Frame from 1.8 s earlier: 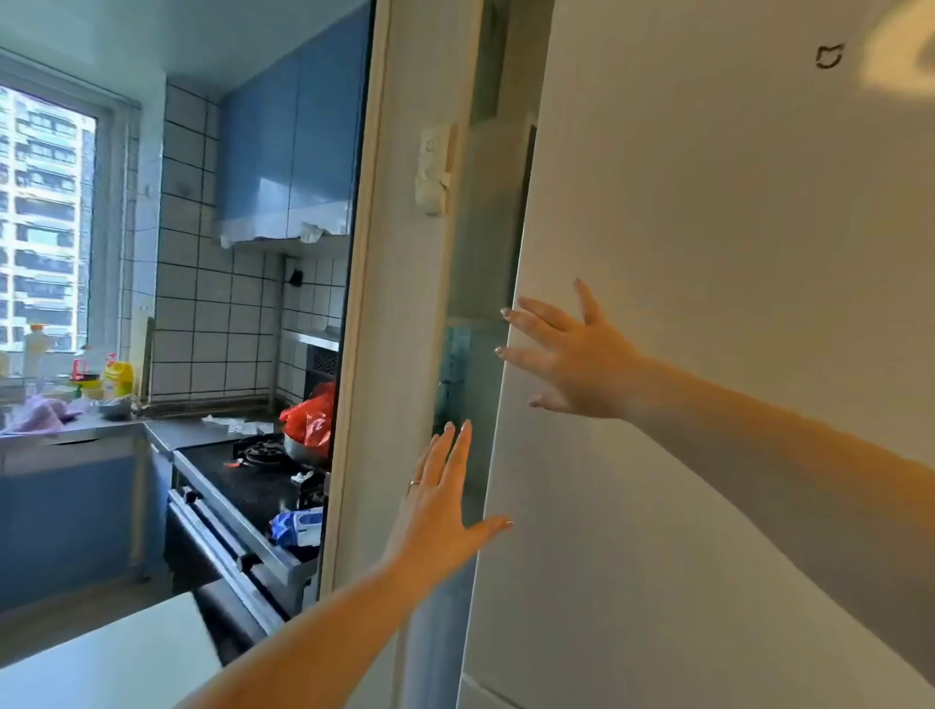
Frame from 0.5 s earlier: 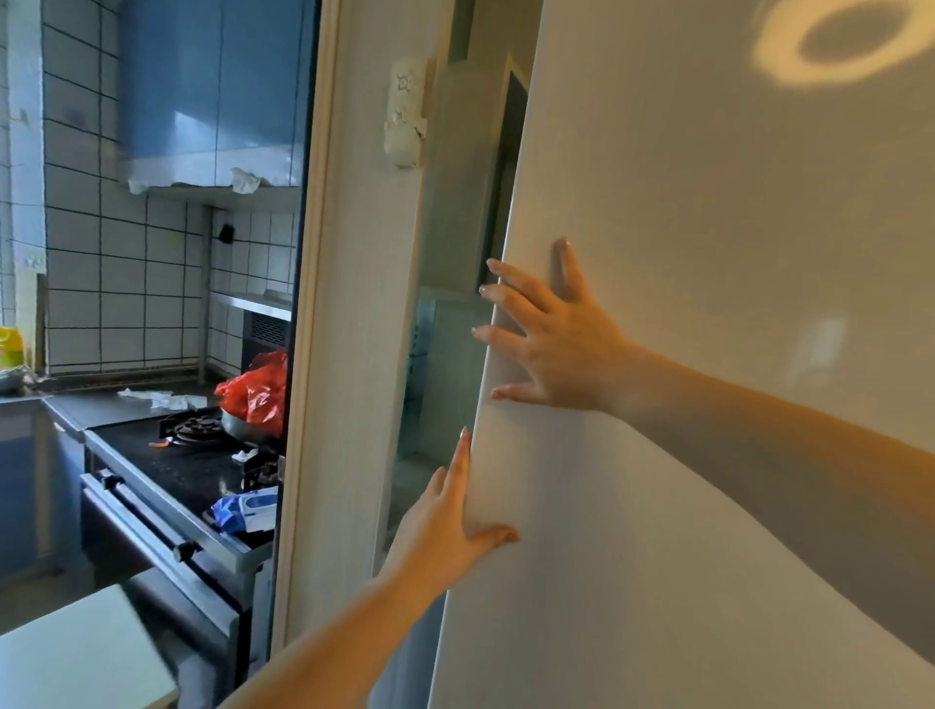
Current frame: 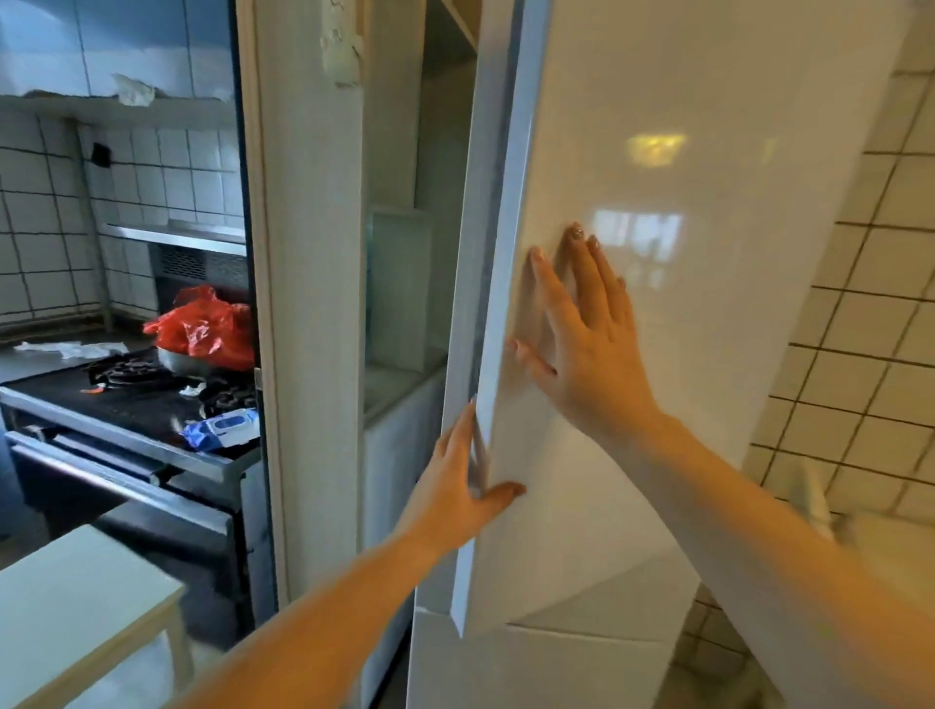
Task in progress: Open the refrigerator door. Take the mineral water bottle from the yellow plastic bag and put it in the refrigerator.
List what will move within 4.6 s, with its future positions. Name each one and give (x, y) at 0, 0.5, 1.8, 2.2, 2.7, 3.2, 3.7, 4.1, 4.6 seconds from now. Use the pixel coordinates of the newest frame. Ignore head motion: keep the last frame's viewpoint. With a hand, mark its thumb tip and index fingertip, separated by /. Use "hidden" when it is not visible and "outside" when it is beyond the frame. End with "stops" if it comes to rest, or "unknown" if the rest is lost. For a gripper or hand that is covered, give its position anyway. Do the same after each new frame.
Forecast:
white refrigerator door: (672, 278) (762, 324) outside outside outside outside stops
left hand: (527, 481)/(483, 393) outside/(672, 569) outside outside outside outside outside outside outside
right hand: (512, 331)/(543, 250) (692, 484)/(829, 365) outside outside outside outside unknown

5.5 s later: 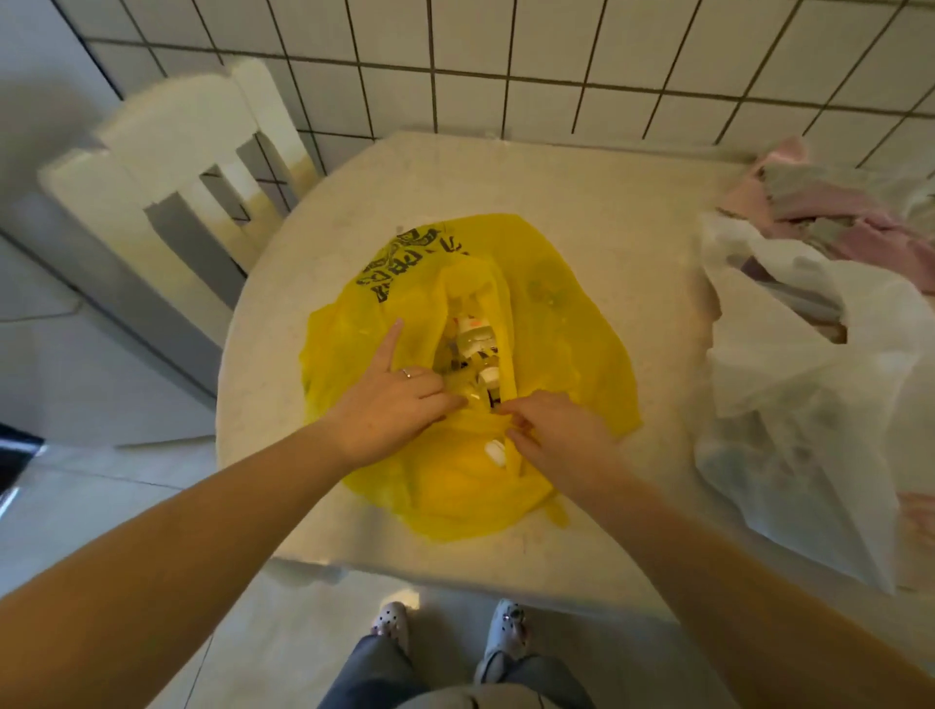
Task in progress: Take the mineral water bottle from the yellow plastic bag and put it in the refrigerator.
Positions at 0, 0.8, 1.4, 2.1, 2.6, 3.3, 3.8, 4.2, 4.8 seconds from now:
yellow plastic bag: (467, 365) (428, 386) (447, 375) (459, 374) (492, 358) (469, 360) (462, 357) (452, 370) (459, 357)
water bottle with white label: hidden hidden hidden hidden hidden hidden (429, 307) (429, 307) (409, 315)
left hand: (430, 406)/(451, 400) (252, 434)/(291, 426) (440, 397)/(480, 375) (481, 316)/(551, 282) (504, 262)/(556, 235) (477, 298)/(475, 257) (388, 282)/(424, 238) (392, 276)/(414, 248) (391, 339)/(379, 296)
right hand: (504, 422)/(492, 399) (257, 501)/(270, 464) (476, 482)/(492, 421) (597, 325)/(621, 258) (656, 269)/(630, 225) (521, 277)/(502, 245) (501, 217)/(492, 214) (492, 234)/(475, 237) (438, 319)/(403, 265)

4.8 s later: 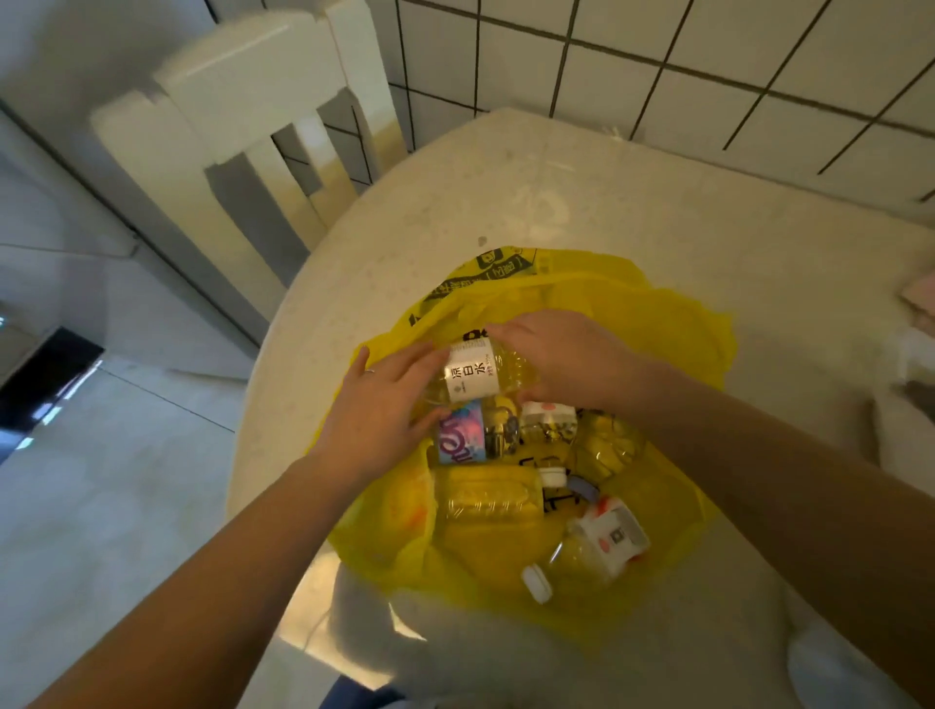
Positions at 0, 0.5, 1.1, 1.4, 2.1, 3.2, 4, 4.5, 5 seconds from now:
water bottle with white label: (475, 370) (515, 369) (563, 393) (529, 440) (405, 646) hidden hidden outside outside
water bottle with red and white label: (602, 541) (602, 541) (602, 541) (602, 541) (582, 553) hidden hidden outside outside
left hand: (447, 410)/(444, 350) (444, 388)/(420, 320) (582, 459)/(549, 360) (562, 506)/(512, 395) outside/(354, 606) unknown
right hand: (509, 395)/(482, 316) (552, 414)/(547, 339) (571, 486)/(581, 394) (595, 524)/(587, 428) (594, 576)/(554, 514) unknown

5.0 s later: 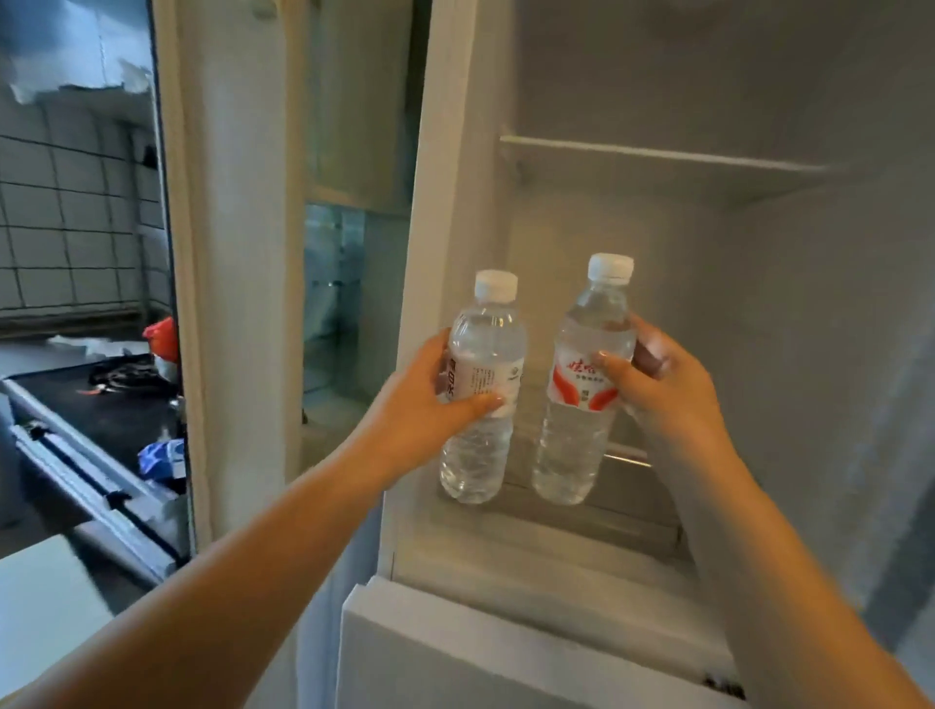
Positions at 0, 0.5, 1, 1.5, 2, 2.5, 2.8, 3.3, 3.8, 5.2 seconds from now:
water bottle with white label: (482, 389) (535, 331) (541, 342) (545, 334) (530, 321) (519, 316) (518, 317) (516, 319) (516, 319) hidden
water bottle with red and white label: (584, 383) (595, 340) (582, 345) (580, 344) (562, 328) (550, 321) (549, 321) (549, 321) (549, 321) hidden
left hand: (502, 398)/(478, 328) (553, 333)/(537, 291) (558, 344)/(540, 311) (564, 368)/(542, 321) (557, 341)/(526, 313) (536, 343)/(504, 309) (538, 339)/(504, 310) (546, 357)/(537, 325) (539, 426)/(549, 378) unknown
right hand: (589, 355)/(598, 318) (603, 319)/(612, 299) (587, 324)/(599, 305) (567, 371)/(584, 341) (548, 346)/(565, 326) (536, 337)/(551, 319) (534, 338)/(550, 320) (567, 350)/(582, 316) (594, 435)/(608, 383) unknown

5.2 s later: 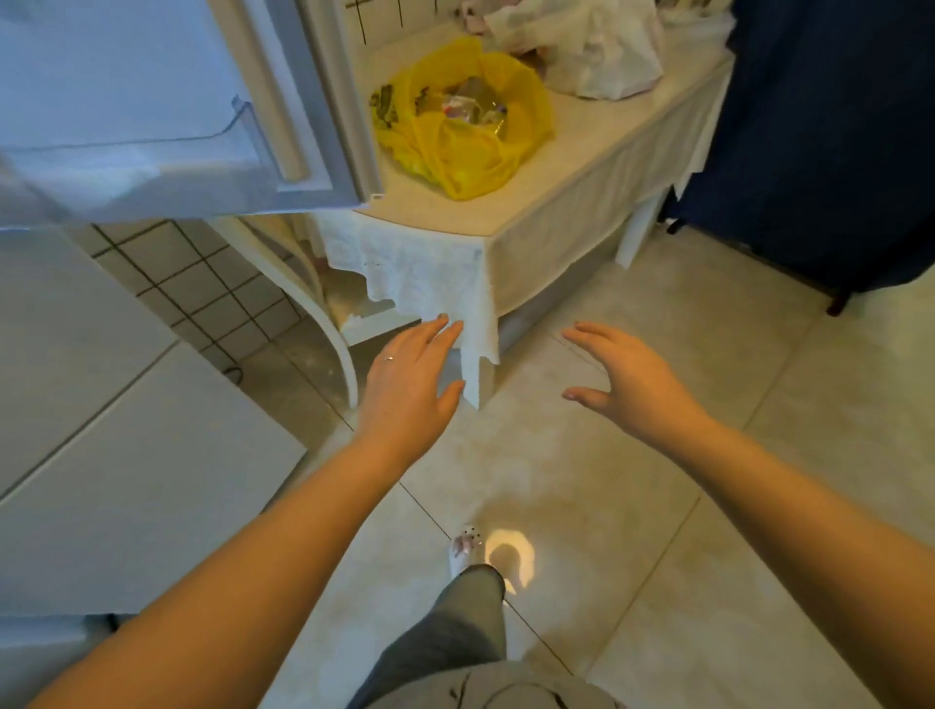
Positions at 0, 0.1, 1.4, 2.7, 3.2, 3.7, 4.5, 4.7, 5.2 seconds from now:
water bottle with red and white label: hidden hidden (483, 59) (469, 88) (465, 85) (459, 35) outside outside (600, 29)
Ganten water bottle with blue cap: hidden hidden (505, 51) (485, 82) (485, 73) (490, 48) outside outside (548, 29)
left hand: (459, 383)/(451, 322) (475, 344)/(467, 287) (514, 117)/(491, 91) (457, 96)/(461, 104) (442, 99)/(456, 86) (464, 62)/(440, 43) (460, 8)/outside outside (576, 60)/(535, 67)
right hand: (562, 393)/(562, 325) (571, 355)/(572, 294) (542, 91)/(519, 70) (485, 89)/(476, 100) (497, 98)/(474, 81) (494, 63)/(480, 51) (493, 23)/outside outside (538, 43)/(512, 12)

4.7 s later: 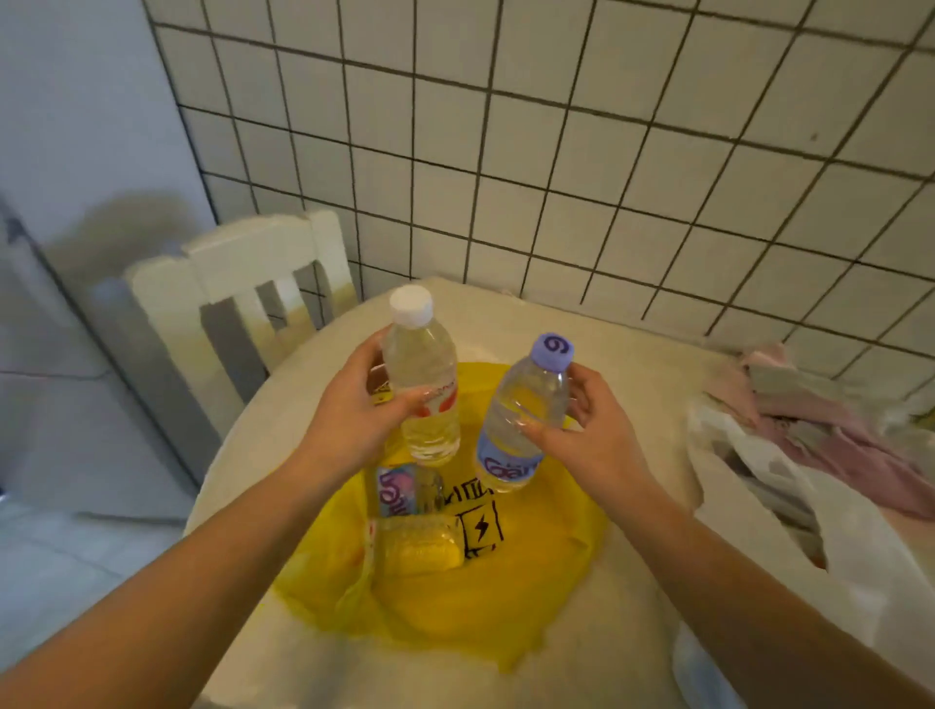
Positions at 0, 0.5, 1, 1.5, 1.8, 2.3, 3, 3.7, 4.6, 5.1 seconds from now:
water bottle with red and white label: (422, 380) outside hidden hidden outside outside outside outside outside outside
Ganten water bottle with blue cap: (522, 417) (161, 650) outside outside outside outside outside outside outside outside
left hand: (438, 390)/(411, 328) outside unknown
right hand: (515, 421)/(549, 366) (166, 633)/(182, 536) outside outside outside outside outside outside outside outside

